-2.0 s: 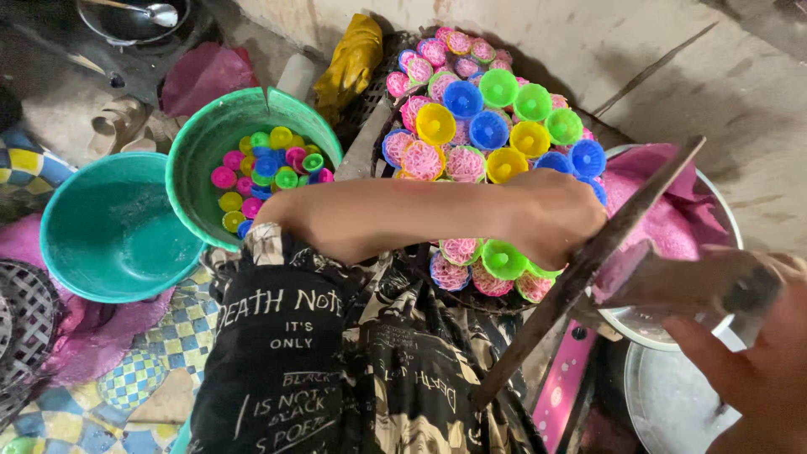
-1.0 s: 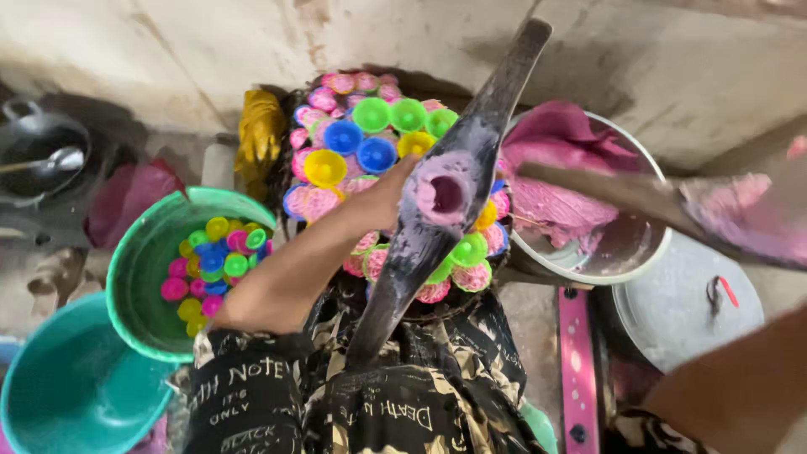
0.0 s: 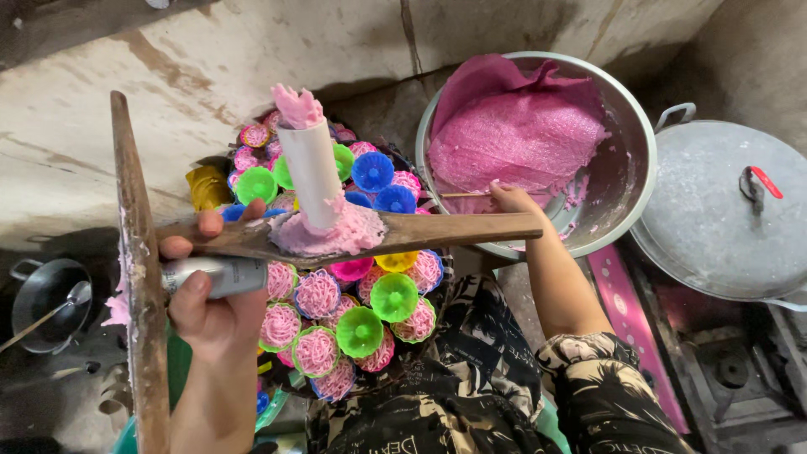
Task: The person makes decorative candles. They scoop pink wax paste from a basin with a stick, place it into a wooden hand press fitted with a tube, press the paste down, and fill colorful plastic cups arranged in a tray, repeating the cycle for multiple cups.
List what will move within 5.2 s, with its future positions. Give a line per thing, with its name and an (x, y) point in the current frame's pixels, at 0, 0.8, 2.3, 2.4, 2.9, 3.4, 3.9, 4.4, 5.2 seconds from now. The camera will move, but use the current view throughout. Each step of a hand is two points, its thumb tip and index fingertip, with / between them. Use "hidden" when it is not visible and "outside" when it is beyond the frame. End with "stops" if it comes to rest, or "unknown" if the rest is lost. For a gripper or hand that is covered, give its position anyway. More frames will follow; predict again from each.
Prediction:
wooden press handle with metal barrel: (143, 277) (173, 265) (450, 203) (496, 200) (512, 170) (509, 168) (493, 153) (513, 166) (507, 137)
wooden press handle with white plunger: (330, 232) (356, 238) (480, 262) (476, 251) (495, 213) (493, 217) (478, 210) (491, 214) (500, 194)
flat wooden scooping stick: (467, 194) (556, 195) (662, 169) (680, 158) (661, 113) (766, 128) (723, 127) (693, 117) (576, 162)
left hand: (199, 281)/(182, 254) (232, 273)/(216, 245) (462, 227)/(457, 204) (486, 222)/(483, 197) (504, 179)/(498, 162) (497, 174)/(488, 160) (488, 164)/(473, 149) (507, 170)/(495, 153) (507, 134)/(507, 122)
right hand: (483, 174)/(480, 190) (570, 216)/(572, 195) (690, 181)/(675, 174) (703, 171)/(680, 166) (594, 148)/(577, 128) (676, 147)/(704, 126) (637, 150)/(664, 128) (593, 166)/(618, 142) (581, 175)/(585, 166)

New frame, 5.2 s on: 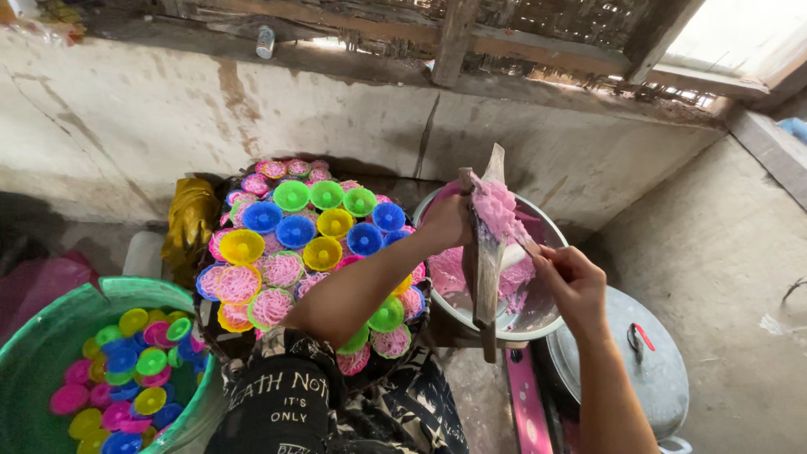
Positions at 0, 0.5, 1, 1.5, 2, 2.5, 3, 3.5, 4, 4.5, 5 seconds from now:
wooden press handle with metal barrel: (489, 227) (480, 217) (477, 218) (387, 158) (332, 277) (357, 264) (364, 234) (466, 331) (410, 250) (403, 260) (412, 250)
wooden press handle with white plunger: (474, 267) (464, 262) (461, 266) (459, 256) (467, 292) (421, 234) (417, 214) (533, 267) (467, 202) (444, 225) (440, 223)
flat wooden scooping stick: (536, 252) (553, 265) (546, 266) hidden hidden hidden hidden hidden hidden hidden hidden
left hand: (490, 225)/(491, 217) (476, 209)/(471, 200) (479, 211)/(480, 203) (418, 195)/(426, 171) (344, 302)/(363, 246) (349, 286)/(356, 262) (366, 253)/(365, 231) (457, 216)/(486, 212) (367, 146)/(384, 90) (333, 138)/(370, 130) (337, 134)/(364, 133)
right hand: (539, 261)/(541, 258) (543, 266)/(558, 263) (539, 272)/(553, 263) (518, 264)/(507, 250) (493, 322)/(469, 241) (403, 324)/(425, 246) (402, 309)/(427, 216) (455, 175)/(423, 127) (544, 274)/(462, 300) (499, 280)/(457, 297) (501, 283)/(476, 294)

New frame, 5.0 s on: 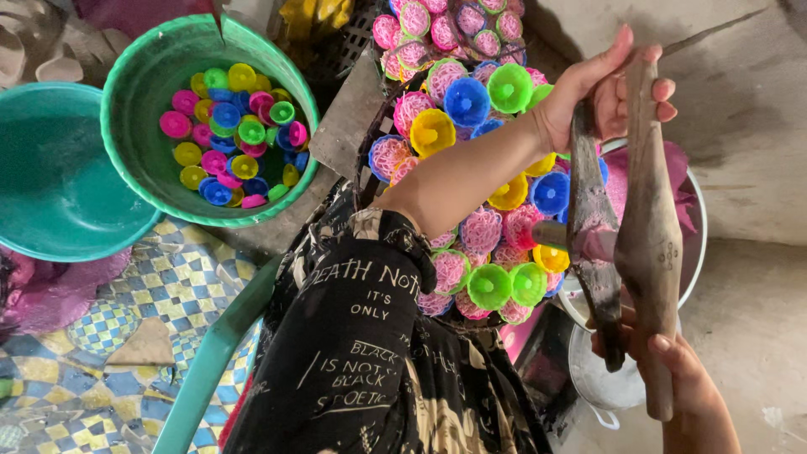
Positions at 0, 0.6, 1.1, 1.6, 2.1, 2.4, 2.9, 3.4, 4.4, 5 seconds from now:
wooden press handle with metal barrel: (590, 240) (575, 247) (573, 309) (531, 289) (522, 289) (526, 278) (566, 300) (679, 337) (617, 232) (412, 149)
wooden press handle with white plunger: (649, 240) (624, 251) (644, 314) (575, 287) (564, 293) (564, 279) (609, 287) (714, 359) (723, 301) (527, 203)
left hand: (619, 35)/(656, 58) (616, 39)/(645, 72) (609, 78)/(693, 106) (516, 87)/(590, 103) (513, 99)/(570, 128) (513, 78)/(569, 115) (562, 79)/(641, 132) (648, 324)/(657, 312) (642, 259)/(677, 225) (417, 196)/(433, 162)
right hand: (662, 343)/(607, 304) (627, 348)/(592, 316) (673, 414)/(582, 363) (605, 369)/(581, 365) (587, 374)/(568, 367) (590, 358)/(578, 344) (604, 396)/(575, 354) (764, 337)/(754, 313) (708, 351)/(731, 333) (541, 215)/(541, 212)

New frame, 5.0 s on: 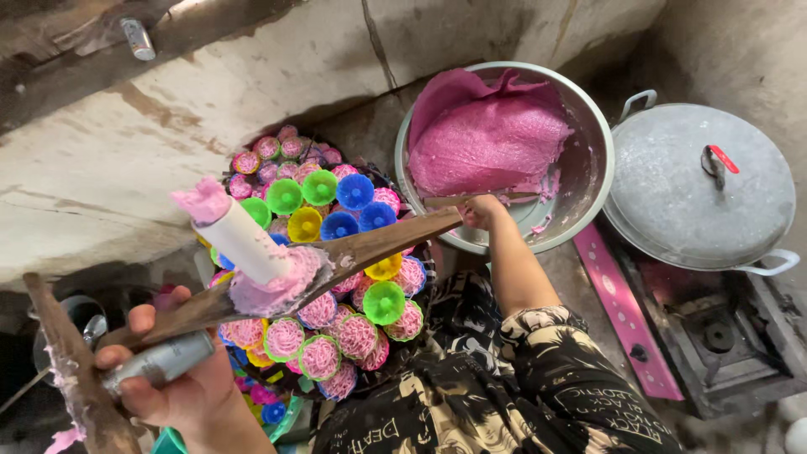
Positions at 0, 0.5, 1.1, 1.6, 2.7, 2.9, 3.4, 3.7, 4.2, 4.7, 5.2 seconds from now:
wooden press handle with metal barrel: (82, 385) (112, 383) (121, 390) (133, 385) (441, 196) (485, 166) (510, 162) (475, 147) (502, 163) (463, 147) (494, 164)
wooden press handle with white plunger: (284, 280) (300, 277) (311, 289) (322, 285) (454, 261) (484, 233) (484, 230) (468, 224) (481, 234) (475, 226) (477, 230)
flat wooden scooping stick: (479, 199) (495, 197) (523, 190) (549, 176) (625, 141) (619, 128) (615, 105) (692, 107) (601, 122) (670, 110) (588, 120)
left hand: (134, 390)/(131, 362) (157, 375)/(142, 355) (176, 375)/(158, 358) (189, 372)/(167, 352) (444, 209)/(433, 181) (482, 176)/(484, 158) (499, 169)/(483, 151) (472, 162)/(459, 140) (492, 173)/(480, 150) (457, 157)/(445, 123) (483, 168)/(473, 144)
right hand: (458, 198)/(456, 196) (501, 174)/(498, 174) (532, 212)/(537, 185) (524, 176)/(525, 176) (649, 152)/(635, 140) (637, 145)/(619, 123) (539, 150)/(537, 140) (605, 123)/(635, 103) (523, 156)/(532, 150) (618, 137)/(641, 105) (509, 162)/(523, 149)

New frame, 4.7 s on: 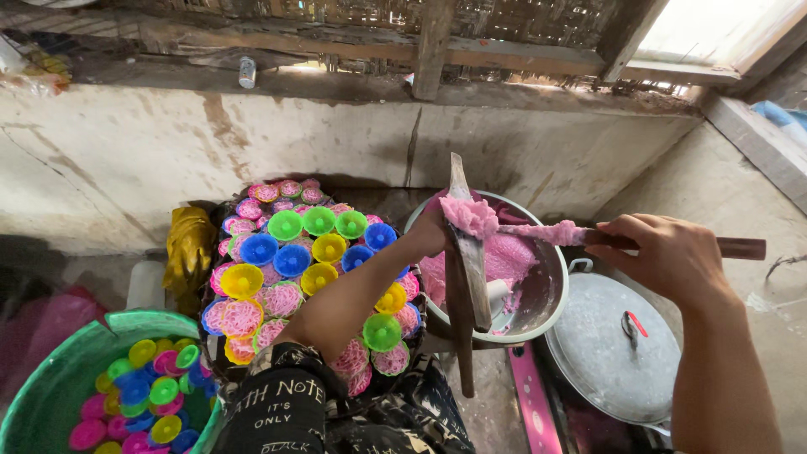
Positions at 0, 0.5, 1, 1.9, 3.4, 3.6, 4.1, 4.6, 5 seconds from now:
wooden press handle with metal barrel: (467, 237) (486, 257) (493, 242) (480, 240) outside outside (54, 343) (18, 368) (29, 341)
wooden press handle with white plunger: (458, 303) (458, 306) (476, 296) (463, 310) (180, 400) (167, 411) (236, 392) (213, 417) (204, 417)
flat wooden scooping stick: (624, 240) (577, 228) (520, 234) (548, 260) (525, 258) stops
pink cloth sheet: (498, 255) (498, 255) (498, 255) (498, 255) (498, 255) (484, 234) (527, 242) (501, 195) (514, 183)
left hand: (461, 242)/(458, 215) (479, 257)/(474, 238) (482, 234)/(492, 211) (477, 232)/(478, 227) outside outside (108, 371)/(86, 353) (40, 399)/(52, 386) (57, 396)/(50, 371)
right hand: (591, 248)/(607, 232) (517, 242)/(528, 237) (531, 248)/(537, 244) (530, 251)/(544, 247) (415, 207)/(424, 196) (434, 198)/(431, 202) (550, 245)/(553, 235) (515, 168)/(515, 170) (505, 158)/(506, 175)

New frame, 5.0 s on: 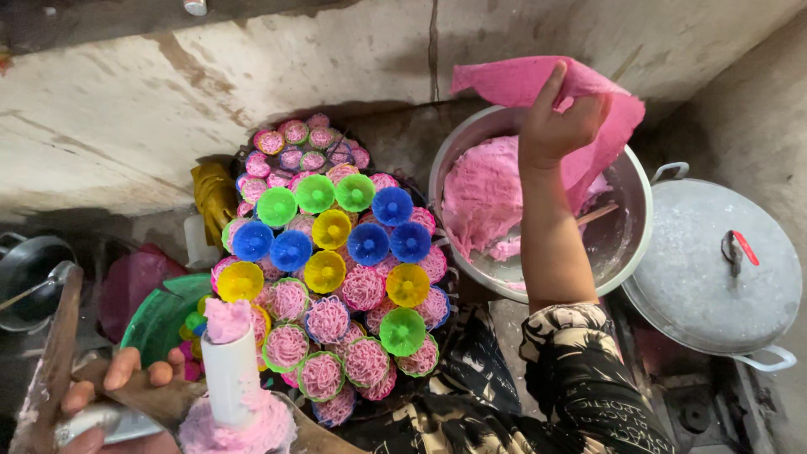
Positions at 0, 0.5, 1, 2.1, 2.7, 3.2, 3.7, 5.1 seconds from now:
wooden press handle with metal barrel: (44, 391) (30, 423) (49, 398) (62, 398) (58, 423) (47, 434) (44, 432) (337, 295)
wooden press handle with white plunger: (240, 419) (244, 419) (257, 409) (272, 408) (280, 412) (276, 423) (268, 440) (363, 293)
pink cloth sheet: (574, 120) (576, 100) (557, 130) (574, 144) (570, 147) (572, 148) (573, 137) (407, 276)
left hand: (91, 432)/(76, 413) (90, 441)/(77, 424) (114, 428)/(95, 410) (122, 419)/(107, 400) (123, 445)/(110, 416) (110, 445)/(101, 424) outside/(86, 441) (342, 324)/(333, 293)
right hand: (562, 64)/(563, 90) (616, 27)/(599, 65) (513, 176)/(533, 150) (564, 162)/(568, 159) (507, 156)/(531, 133) (480, 158)/(502, 131) (546, 180)/(563, 150) (395, 391)/(362, 356)

